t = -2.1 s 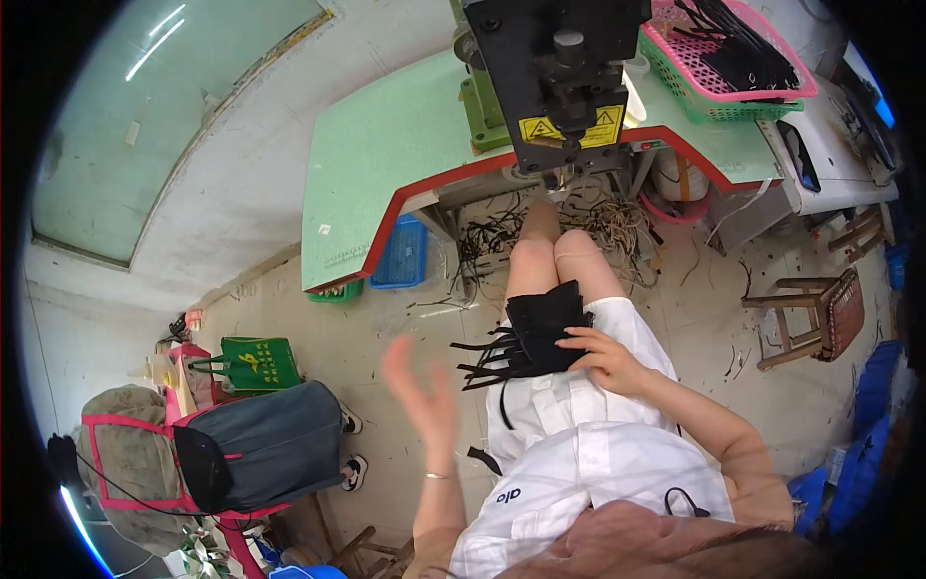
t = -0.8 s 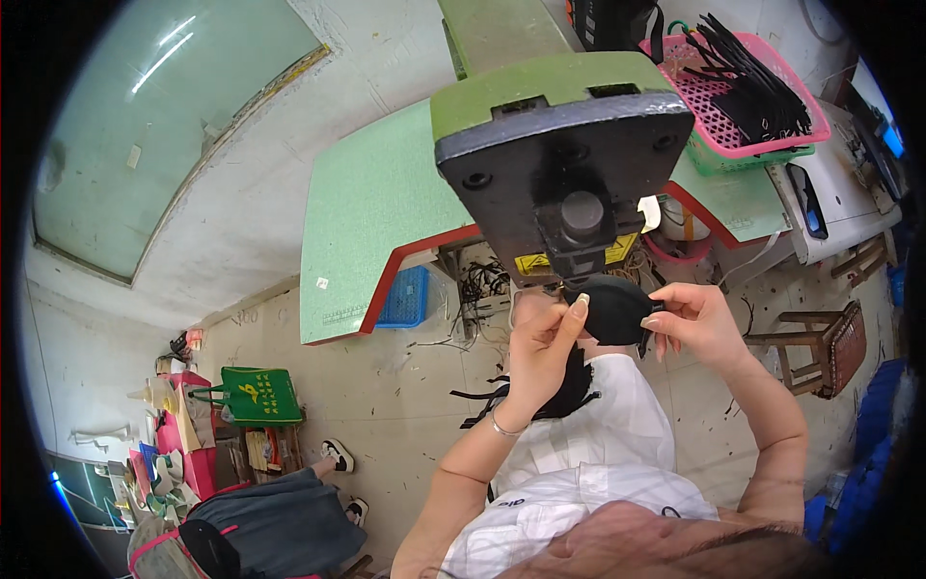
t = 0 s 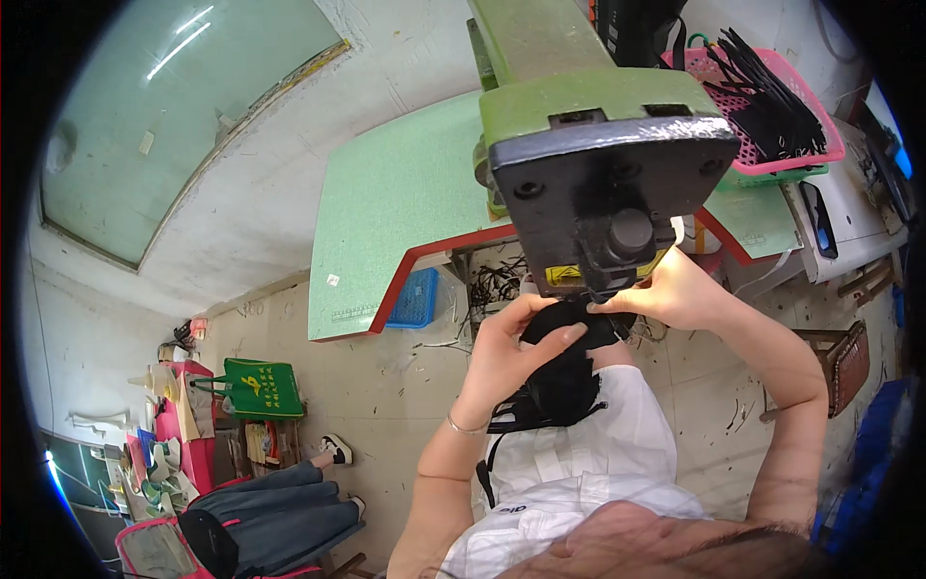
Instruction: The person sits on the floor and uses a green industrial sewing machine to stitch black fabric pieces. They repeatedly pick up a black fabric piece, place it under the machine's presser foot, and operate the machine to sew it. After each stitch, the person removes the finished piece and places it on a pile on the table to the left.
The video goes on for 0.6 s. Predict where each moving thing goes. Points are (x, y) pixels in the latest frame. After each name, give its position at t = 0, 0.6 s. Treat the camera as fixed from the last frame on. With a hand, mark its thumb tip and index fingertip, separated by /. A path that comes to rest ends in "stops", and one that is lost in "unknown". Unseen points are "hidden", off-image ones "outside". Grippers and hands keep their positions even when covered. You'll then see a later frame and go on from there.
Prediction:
left hand: (568, 323)/(566, 316) (544, 314)/(551, 304)
right hand: (605, 305)/(598, 279) (609, 309)/(614, 295)

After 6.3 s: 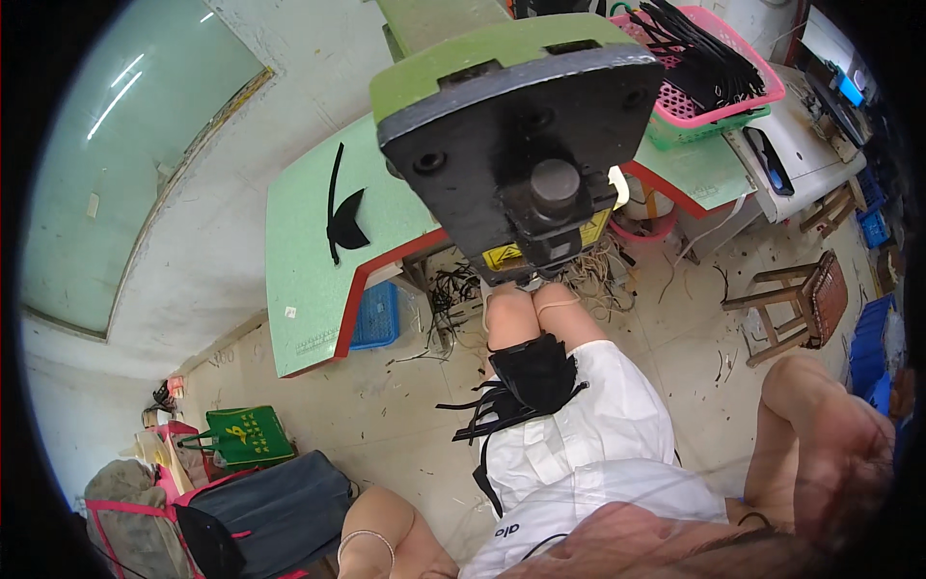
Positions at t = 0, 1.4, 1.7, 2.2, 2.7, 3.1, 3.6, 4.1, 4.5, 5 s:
black fabric piece with buckle strap: (534, 371) (545, 371) (581, 309) (583, 302) (531, 308) (512, 304) (525, 307) (533, 318) (529, 328) (311, 215)
left hand: (431, 561)/(419, 556) (567, 391)/(551, 372) (553, 317)/(561, 331) (546, 303)/(561, 321) (525, 306)/(522, 302) (518, 303)/(510, 292) (512, 317)/(506, 301) (511, 338)/(503, 334) (529, 361)/(523, 346) (322, 247)/(319, 256)

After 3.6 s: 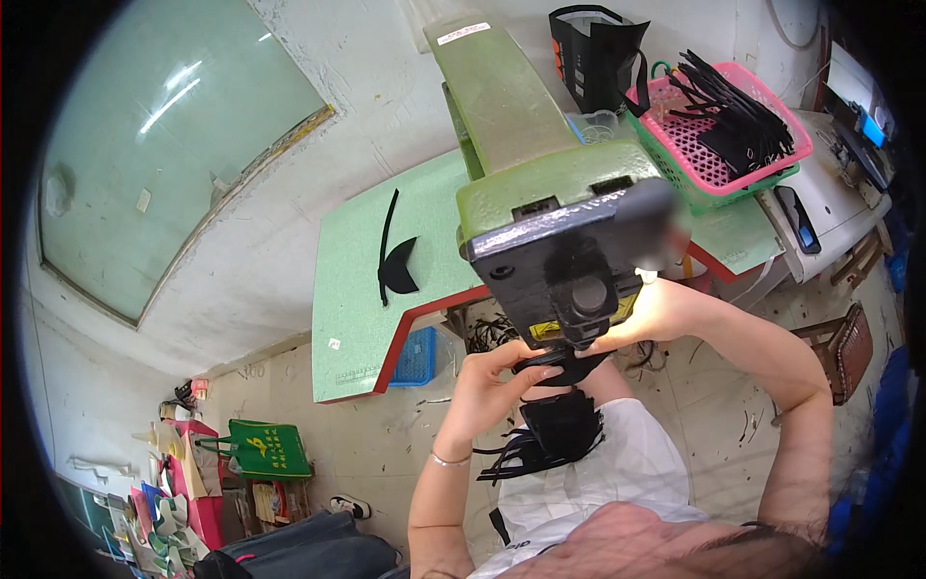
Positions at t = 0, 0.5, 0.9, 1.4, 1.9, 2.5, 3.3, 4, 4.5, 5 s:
black fabric piece with buckle strap: (560, 366) (567, 376) (562, 384) (367, 256) (391, 270) stops
black fabric piece with buckle strap: hidden hidden hidden (550, 429) (552, 425) (580, 403) (604, 364) (558, 368) stops
left hand: (548, 374)/(543, 359) (544, 392)/(538, 388) (559, 415)/(554, 400) (374, 288)/(369, 296) (591, 448)/(586, 416) (596, 426)/(562, 395) (563, 362)/(577, 372) (554, 360)/(556, 353) (525, 357)/(536, 357) (544, 378)/(542, 368)
right hand: (593, 344)/(590, 332) (610, 361)/(602, 378) (589, 371)/(588, 379) (580, 398)/(569, 387) (615, 436)/(609, 437) (620, 397)/(604, 419) (638, 363)/(629, 346) (604, 336)/(603, 324) (600, 357)/(597, 348) (618, 317)/(611, 331)

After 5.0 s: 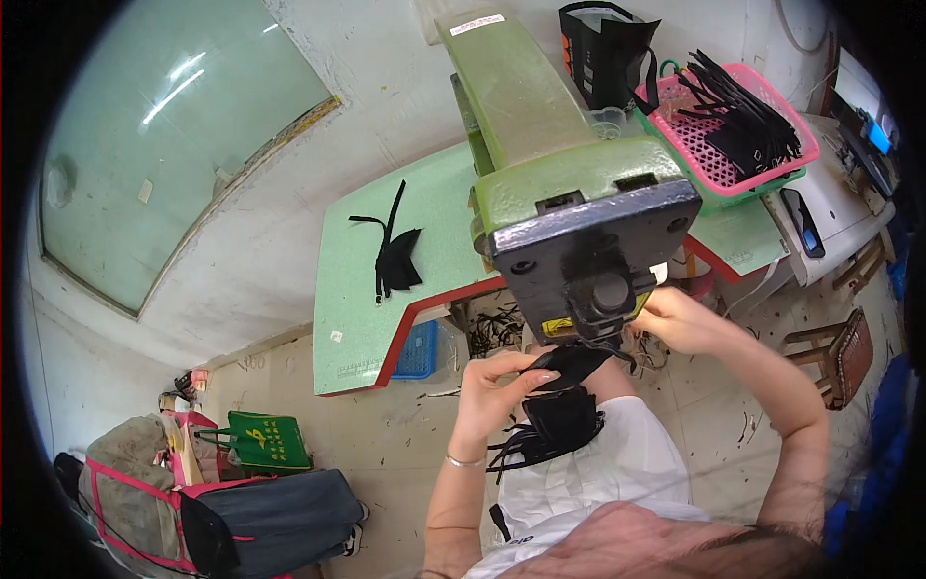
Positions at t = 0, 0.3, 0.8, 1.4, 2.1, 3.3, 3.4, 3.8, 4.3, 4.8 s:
black fabric piece with buckle strap: (567, 365) (569, 373) (553, 386) (395, 260) stops
black fabric piece with buckle strap: hidden hidden hidden (561, 417) (588, 400) (589, 364) (576, 364) (560, 362) (569, 366) (577, 366)
left hand: (548, 374)/(547, 364) (544, 393)/(544, 388) (555, 418)/(556, 417) (427, 304)/(397, 300) (607, 445)/(557, 392) (559, 366)/(565, 367) (562, 362)/(563, 357) (554, 359)/(550, 352) (526, 354)/(536, 346) (552, 375)/(546, 367)
right hand: (625, 314)/(617, 329) (611, 356)/(614, 382) (576, 374)/(581, 383) (618, 404)/(609, 403) (613, 401)/(594, 423) (618, 358)/(612, 332) (604, 354)/(599, 327) (608, 331)/(616, 332) (594, 352)/(596, 346) (627, 354)/(615, 388)

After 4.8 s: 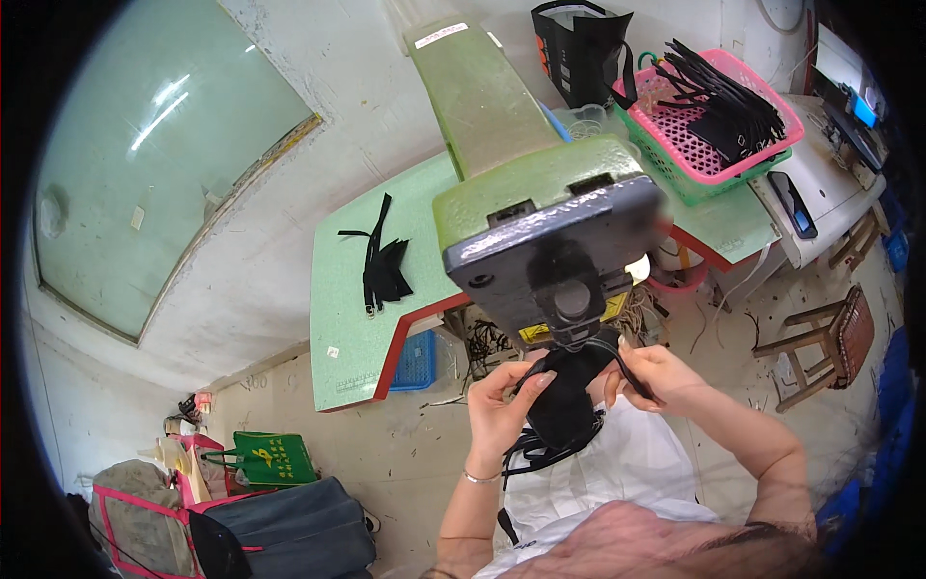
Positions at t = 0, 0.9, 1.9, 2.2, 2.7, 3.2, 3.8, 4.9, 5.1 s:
black fabric piece with buckle strap: (569, 368) (389, 321) (383, 271) stops
black fabric piece with buckle strap: hidden (559, 417) (556, 415) (567, 416) (621, 367) (601, 360) (556, 367) (577, 362) (568, 369)
left hand: (545, 377)/(540, 370) (401, 339)/(404, 337) (563, 435)/(548, 414) (570, 440)/(551, 429) (579, 364)/(592, 368) (558, 366)/(567, 369) (540, 356)/(536, 358) (541, 373)/(540, 364) (531, 385)/(529, 377)
right hand: (621, 352)/(611, 387) (577, 378)/(568, 366) (605, 433)/(598, 437) (600, 411)/(587, 423) (658, 376)/(654, 369) (639, 364)/(630, 352) (596, 334)/(616, 325) (606, 324)/(623, 346) (614, 348)/(608, 376)

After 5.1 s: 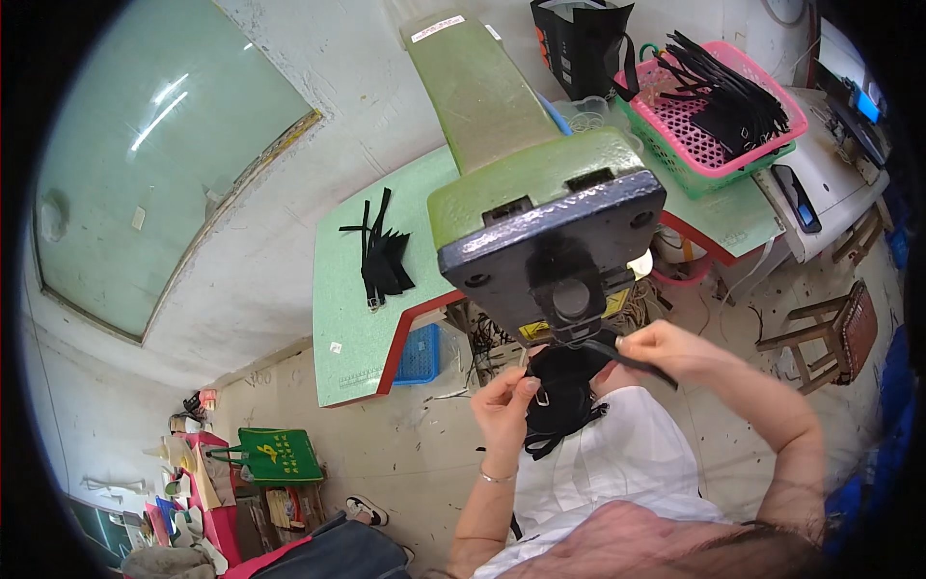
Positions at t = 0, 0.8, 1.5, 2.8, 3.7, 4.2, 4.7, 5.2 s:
black fabric piece with buckle strap: (569, 365) (456, 347) (382, 266) stops
black fabric piece with buckle strap: hidden (554, 412) (564, 404) (622, 357) (608, 357) (567, 365) (549, 362) (550, 359)
left hand: (533, 380)/(531, 371) (470, 382)/(478, 385) (581, 422)/(562, 394) (583, 357)/(595, 369) (564, 351)/(580, 371) (558, 362)/(556, 353) (552, 359)/(545, 351) (520, 352)/(535, 345)
right hand: (616, 342)/(610, 371) (570, 372)/(563, 368) (603, 430)/(598, 437) (650, 360)/(654, 359) (648, 356)/(636, 343) (593, 344)/(579, 318) (596, 330)/(605, 326) (595, 354)/(603, 333)

